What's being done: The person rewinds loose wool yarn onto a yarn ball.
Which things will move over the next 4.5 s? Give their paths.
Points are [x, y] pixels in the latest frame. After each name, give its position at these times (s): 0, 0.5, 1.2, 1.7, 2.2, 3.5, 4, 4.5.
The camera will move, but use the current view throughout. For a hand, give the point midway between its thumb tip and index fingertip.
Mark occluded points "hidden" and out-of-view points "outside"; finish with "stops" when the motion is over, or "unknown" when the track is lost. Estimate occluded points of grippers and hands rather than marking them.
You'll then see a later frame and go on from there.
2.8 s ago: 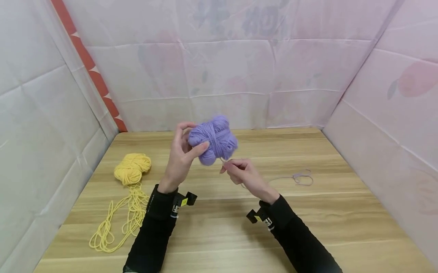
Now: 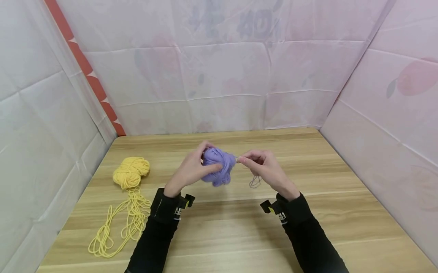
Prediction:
purple yarn ball: [218, 166] [206, 145] [210, 145] [230, 174] [223, 161] [230, 172] [220, 162] [214, 146]
left hand: [225, 159] [204, 139] [205, 138] [235, 166] [228, 155] [234, 164] [225, 154] [212, 140]
right hand: [247, 163] [235, 174] [229, 179] [247, 161] [248, 157] [250, 165] [245, 161] [231, 175]

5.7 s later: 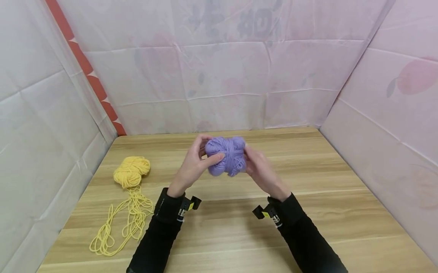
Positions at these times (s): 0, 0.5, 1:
purple yarn ball: [227, 155] [251, 143] [289, 154]
left hand: [226, 149] [222, 143] [209, 141]
right hand: [242, 150] [262, 140] [299, 149]

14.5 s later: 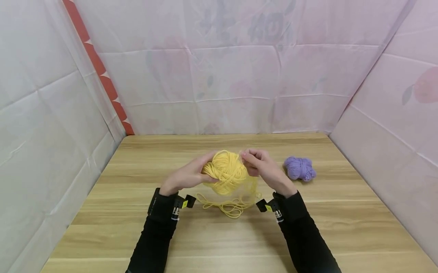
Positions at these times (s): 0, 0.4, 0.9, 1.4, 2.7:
yellow yarn ball: [225, 172] [213, 149] [195, 133] [203, 137] hidden
left hand: [229, 169] [216, 148] [195, 130] [204, 134] unknown
right hand: [251, 161] [239, 167] [225, 187] [236, 173] unknown

